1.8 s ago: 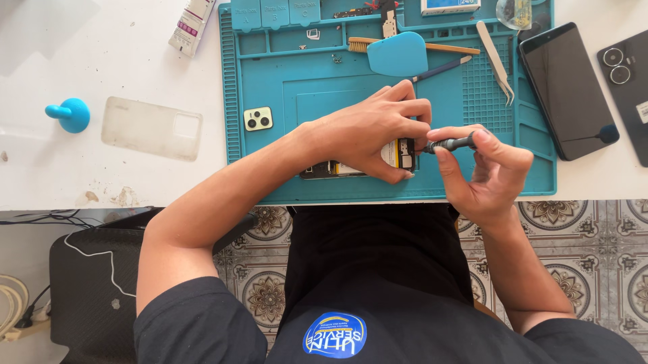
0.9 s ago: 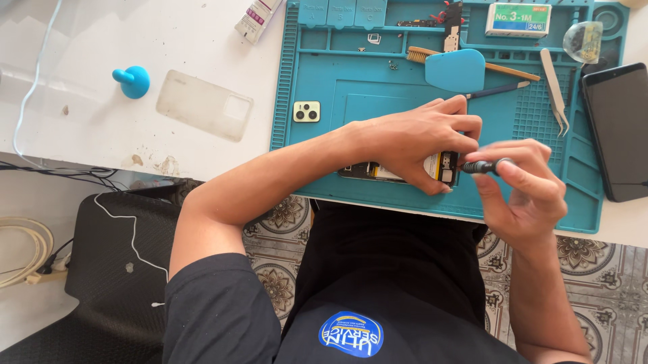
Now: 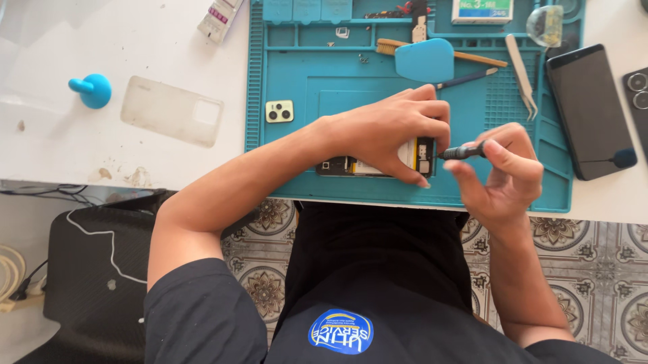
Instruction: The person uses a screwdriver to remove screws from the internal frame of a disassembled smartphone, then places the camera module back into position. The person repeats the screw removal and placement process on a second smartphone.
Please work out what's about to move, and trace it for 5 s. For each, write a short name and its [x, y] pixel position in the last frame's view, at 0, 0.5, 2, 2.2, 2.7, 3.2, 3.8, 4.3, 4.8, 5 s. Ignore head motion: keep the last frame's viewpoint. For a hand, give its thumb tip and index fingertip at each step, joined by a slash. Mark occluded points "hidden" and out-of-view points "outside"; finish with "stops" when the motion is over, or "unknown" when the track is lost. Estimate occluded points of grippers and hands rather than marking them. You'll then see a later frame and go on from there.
gray precision screwdriver: [466, 152] [461, 154] [474, 151] [495, 151] [494, 140] [494, 138] [494, 137] [495, 133] [470, 123] [469, 122]
left hand: [421, 187]/[437, 154] [342, 40]/[354, 38] [397, 39]/[387, 49] [420, 74]/[411, 95] [432, 99]/[428, 120] [431, 100]/[427, 121] [434, 102]/[420, 125] [426, 78]/[433, 93] [416, 101]/[409, 92] [417, 103]/[409, 94]
right hand: [447, 161]/[491, 145] [448, 161]/[482, 147] [461, 158]/[508, 148] [493, 153]/[552, 155] [486, 138]/[547, 155] [489, 138]/[552, 152] [488, 138]/[545, 152] [491, 135]/[551, 135] [465, 124]/[503, 109] [460, 122]/[495, 107]

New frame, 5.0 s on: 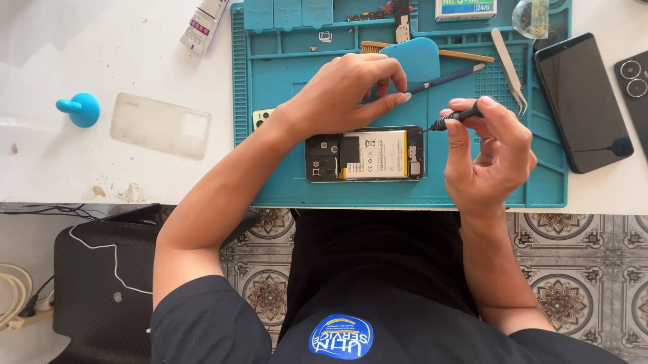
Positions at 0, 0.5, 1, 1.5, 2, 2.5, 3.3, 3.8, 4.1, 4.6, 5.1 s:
gray precision screwdriver: [458, 117] [448, 116] [440, 119] [447, 118] [456, 119] [479, 135] [475, 133] [488, 143] [455, 161] [445, 166] [440, 176]
left hand: [404, 100]/[396, 91] [403, 97]/[396, 90] [339, 29]/[331, 27] [350, 68]/[349, 64] [356, 51]/[349, 50] [400, 75]/[388, 93] [417, 98]/[404, 113] [413, 98]/[432, 88] [393, 53]/[411, 63] [397, 54]/[410, 66] [390, 47]/[404, 58]
right hand: [449, 118]/[484, 101] [438, 117]/[466, 99] [431, 130]/[450, 111] [434, 123]/[461, 110] [445, 122]/[480, 110] [475, 141]/[541, 148] [469, 137]/[533, 145] [474, 148]/[537, 141] [447, 162]/[485, 147] [430, 170]/[460, 151] [444, 191]/[455, 175]

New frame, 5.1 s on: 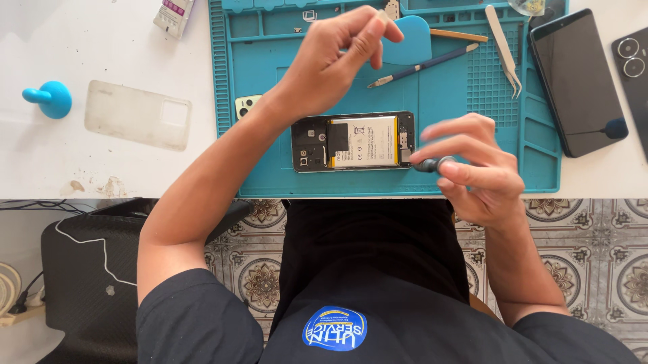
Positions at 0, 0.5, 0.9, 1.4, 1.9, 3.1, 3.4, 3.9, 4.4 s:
gray precision screwdriver: [432, 165] [435, 158] [443, 152] [441, 161] [442, 162] [494, 112] [487, 114] stops
left hand: [379, 27]/[394, 40] outside/[326, 16] [336, 2]/[331, 20] [341, 10]/[335, 26] [339, 13]/[340, 18] [316, 45]/[300, 25] [327, 47]/[330, 28] [340, 38]/[333, 32] [340, 43]/[331, 35]
right hand: [436, 180]/[447, 164] [421, 167]/[445, 146] [417, 165]/[456, 139] [426, 177]/[455, 157] [436, 176]/[453, 155] [494, 117]/[550, 94] [485, 116]/[535, 95] stops

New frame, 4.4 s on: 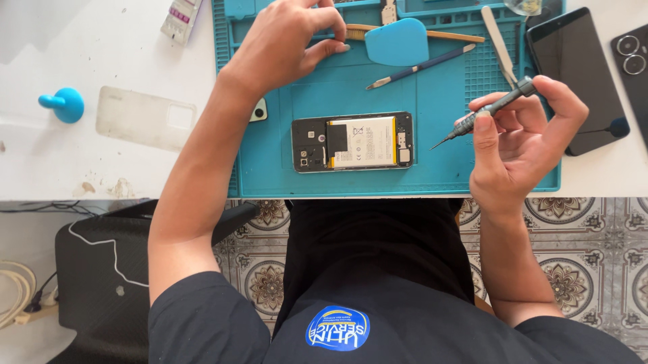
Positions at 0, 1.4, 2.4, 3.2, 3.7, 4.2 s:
gray precision screwdriver: [486, 111] [477, 110] [473, 103] [445, 126] [439, 129] [440, 130]
left hand: [340, 46]/[332, 38] [399, 63]/[390, 89] [406, 74]/[398, 92] [413, 132]/[364, 140] stops
right hand: [481, 114]/[529, 94] [473, 115]/[541, 132] [469, 102]/[532, 116] [435, 134]/[482, 116] [429, 140]/[471, 123] [428, 140]/[473, 126]

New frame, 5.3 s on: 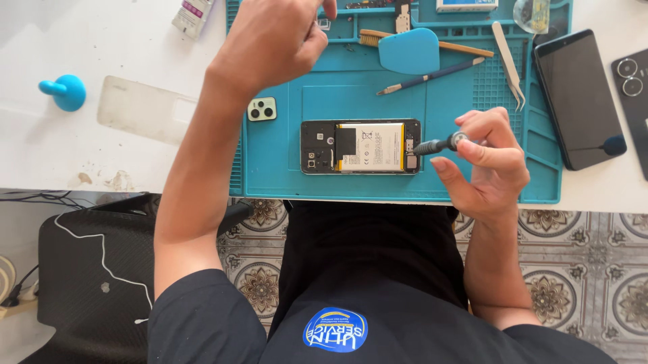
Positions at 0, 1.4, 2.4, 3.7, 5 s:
gray precision screwdriver: [437, 146] [435, 152] [386, 162] [375, 163] [371, 154]
left hand: [313, 24]/[325, 13] [358, 50]/[343, 39] [310, 133]/[322, 146] [314, 137]/[322, 150] [315, 132]/[325, 150]
right hand: [424, 157]/[460, 137] [416, 158]/[457, 147] [380, 169]/[432, 158] [366, 168]/[423, 166] [364, 162]/[419, 149]

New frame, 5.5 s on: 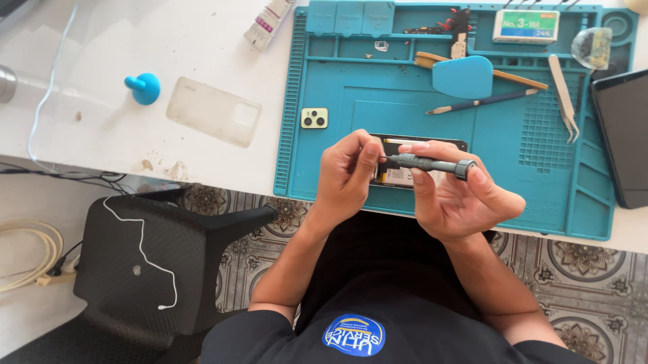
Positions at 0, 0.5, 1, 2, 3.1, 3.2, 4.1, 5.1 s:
gray precision screwdriver: [431, 164] [418, 171] [399, 170] [381, 176] [385, 175] [384, 174] [395, 165] [401, 172]
left hand: [376, 145]/[379, 162] [348, 156]/[357, 149] [364, 189]/[353, 177] [346, 179]/[343, 186] [400, 94]/[402, 69] [403, 82]/[408, 66] [405, 72]/[394, 67] [361, 139]/[353, 149]
right hand: [419, 171]/[479, 162] [410, 182]/[456, 163] [392, 178]/[417, 160] [380, 191]/[391, 170] [374, 189]/[392, 171] [375, 188]/[391, 169] [384, 172]/[406, 156] [394, 180]/[428, 170]

